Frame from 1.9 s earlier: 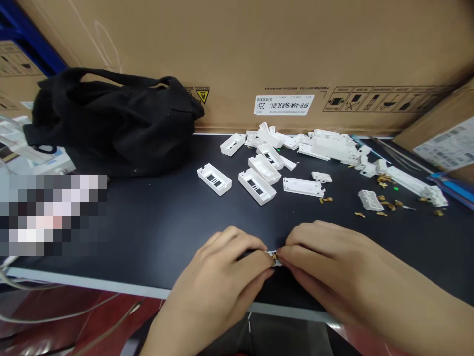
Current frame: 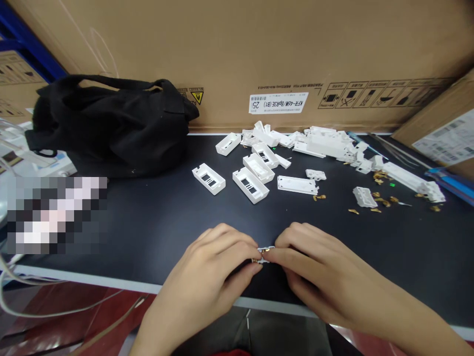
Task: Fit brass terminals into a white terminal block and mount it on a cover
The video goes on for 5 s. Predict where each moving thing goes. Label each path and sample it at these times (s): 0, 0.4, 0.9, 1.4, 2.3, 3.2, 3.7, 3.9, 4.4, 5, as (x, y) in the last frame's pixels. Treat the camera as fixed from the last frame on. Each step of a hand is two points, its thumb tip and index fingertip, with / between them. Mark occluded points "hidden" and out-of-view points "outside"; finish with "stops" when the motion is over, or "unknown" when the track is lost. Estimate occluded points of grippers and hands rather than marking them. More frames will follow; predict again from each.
left hand: (257, 265)/(264, 263) (256, 265)/(264, 260) (256, 262)/(262, 263) (258, 263)/(264, 264) (253, 260)/(258, 256) (251, 258)/(261, 260) (253, 257)/(261, 262) (253, 257)/(260, 261) (254, 255)/(262, 258) (255, 255)/(259, 256)
right hand: (294, 265)/(268, 265) (294, 265)/(270, 266) (293, 264)/(269, 265) (292, 263)/(270, 266) (288, 263)/(263, 259) (291, 264)/(265, 260) (288, 262)/(262, 257) (289, 263)/(262, 258) (291, 263)/(266, 261) (291, 262)/(266, 261)

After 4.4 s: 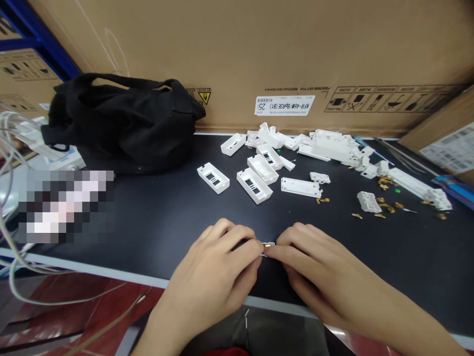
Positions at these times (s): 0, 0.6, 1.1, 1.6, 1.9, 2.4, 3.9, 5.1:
flat white cover plate: (301, 187) (301, 187) (301, 187) (301, 187) (301, 187) (301, 187) (290, 212) (290, 212)
left hand: (256, 254)/(264, 257) (257, 255)/(261, 255) (257, 257)/(260, 257) (255, 258)/(258, 249) (253, 258)/(255, 250) (252, 259)/(257, 253) (253, 258)/(260, 251) (254, 258)/(260, 255)
right hand: (292, 264)/(268, 260) (292, 263)/(268, 261) (293, 265)/(268, 259) (291, 254)/(277, 253) (297, 240)/(285, 236) (308, 219)/(309, 198) (379, 215)/(374, 210) (371, 218)/(368, 213)

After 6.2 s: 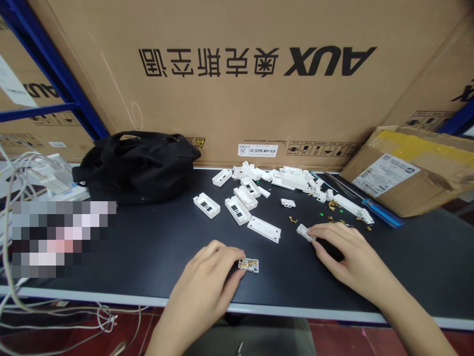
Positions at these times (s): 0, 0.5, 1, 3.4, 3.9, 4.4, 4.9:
white slotted plastic housing: (238, 211) (238, 211) (238, 211) (238, 211) (238, 211) (236, 209) (232, 201)
left hand: (239, 268)/(245, 259) (246, 279)/(246, 265) (243, 279)/(244, 282) (224, 283)/(214, 293) (227, 256)/(230, 264) (219, 250)/(219, 269) (235, 275)/(245, 252)
right hand: (314, 244)/(309, 238) (314, 242)/(310, 230) (315, 240)/(312, 232) (316, 241)/(312, 236) (315, 240)/(312, 231) (238, 221)/(244, 214) (240, 208)/(243, 205)

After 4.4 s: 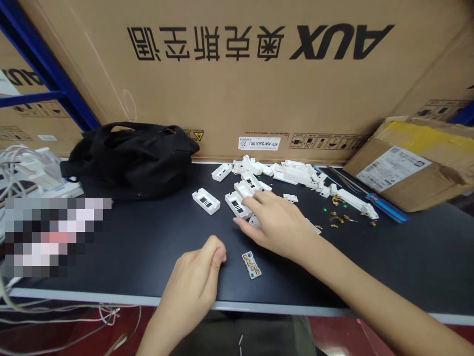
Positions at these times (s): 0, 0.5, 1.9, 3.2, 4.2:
white terminal block with brass terminals: (251, 264) (251, 264) (252, 272) (253, 275) (294, 253)
flat white cover plate: (254, 222) (254, 222) (254, 222) (254, 222) (263, 250)
white slotted plastic housing: (238, 205) (234, 196) (267, 203) stops
left hand: (221, 249)/(220, 268) (237, 273)/(247, 250) (241, 278)/(246, 260) (239, 277)/(246, 261) (244, 267)/(258, 270)
right hand: (240, 218)/(247, 210) (242, 203)/(245, 200) (277, 213)/(277, 202) (268, 286)/(261, 268) (296, 261)/(292, 252)

